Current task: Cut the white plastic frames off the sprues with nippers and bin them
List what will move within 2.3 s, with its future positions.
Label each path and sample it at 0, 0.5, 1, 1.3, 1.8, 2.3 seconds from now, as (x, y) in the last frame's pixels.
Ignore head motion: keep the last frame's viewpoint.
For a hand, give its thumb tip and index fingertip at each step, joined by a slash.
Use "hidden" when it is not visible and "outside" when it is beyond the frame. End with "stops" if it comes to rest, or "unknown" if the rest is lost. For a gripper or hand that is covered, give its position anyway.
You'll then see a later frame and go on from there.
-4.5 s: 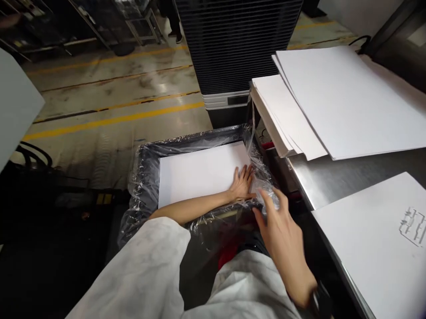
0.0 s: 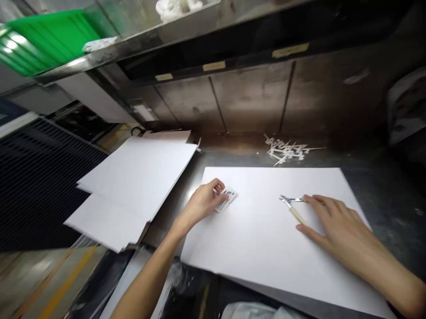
white plastic frame: (226, 199) (126, 296) (173, 272) hidden hidden hidden
clear plastic bin liner: (174, 275) (174, 275) (174, 275) (169, 269) (168, 258) (152, 265)
left hand: (228, 197)/(223, 192) (123, 285)/(125, 283) (176, 275)/(176, 267) (186, 264)/(184, 256) (193, 271)/(193, 260) (198, 271)/(198, 260)

